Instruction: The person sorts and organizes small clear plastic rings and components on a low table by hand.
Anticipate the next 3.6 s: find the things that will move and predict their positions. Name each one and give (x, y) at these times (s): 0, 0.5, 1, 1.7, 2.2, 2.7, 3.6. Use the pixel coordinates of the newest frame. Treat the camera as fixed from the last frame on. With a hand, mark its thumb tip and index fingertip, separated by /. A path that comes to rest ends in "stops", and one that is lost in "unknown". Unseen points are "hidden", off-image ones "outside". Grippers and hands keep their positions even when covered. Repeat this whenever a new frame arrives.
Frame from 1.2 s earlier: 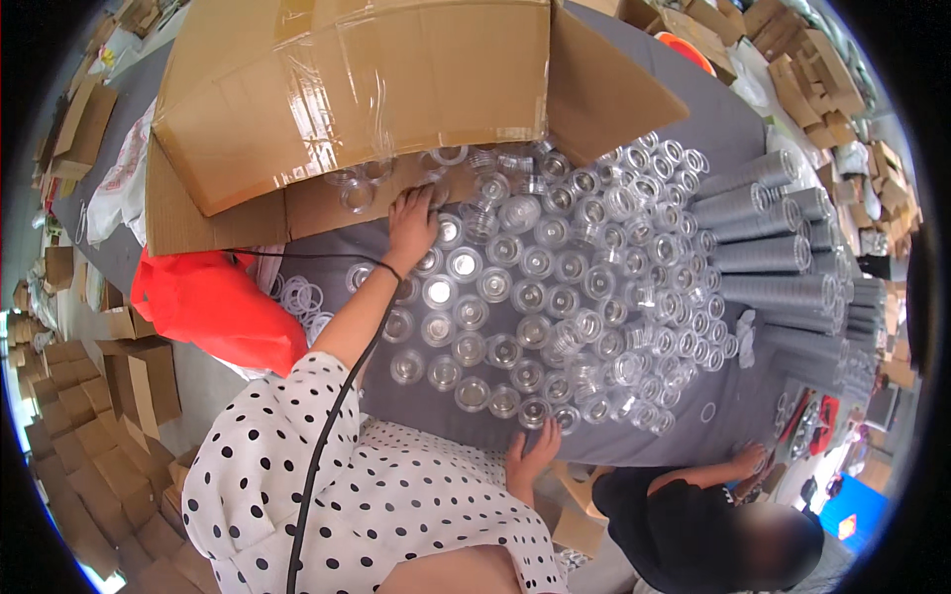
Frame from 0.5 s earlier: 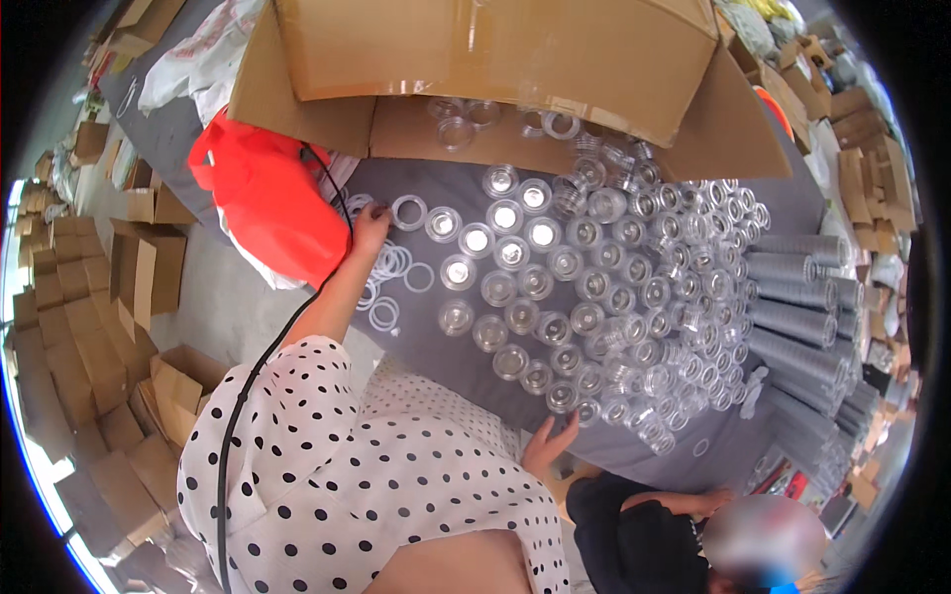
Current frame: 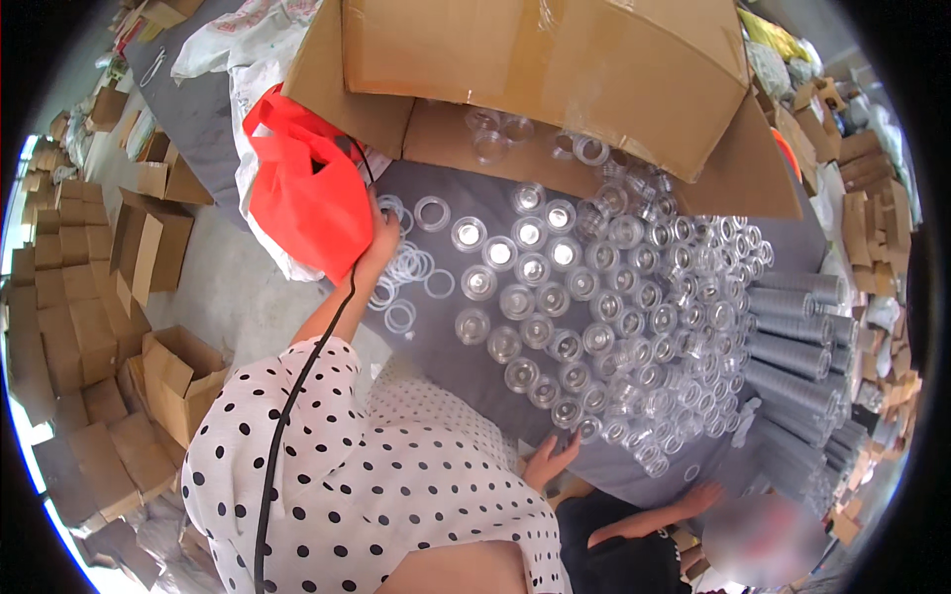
red fabric bag: (308, 186) (300, 181) (265, 198) (255, 163) (179, 124) (215, 192) (210, 178)
clear round plastic component: hidden hidden hidden (373, 267) (373, 267) (372, 265) (592, 321)
left hand: (392, 208)/(380, 188) (389, 191)/(374, 180) (334, 224)/(317, 197) (249, 169)/(239, 159) (141, 133)/(143, 125) (213, 192)/(215, 183) (374, 279)/(378, 262)
right hand: (553, 440)/(578, 434) (545, 452)/(559, 447) (539, 436)/(541, 427) (494, 405)/(491, 405) (371, 290)/(370, 265) (369, 283)/(373, 249) (576, 325)/(608, 310)

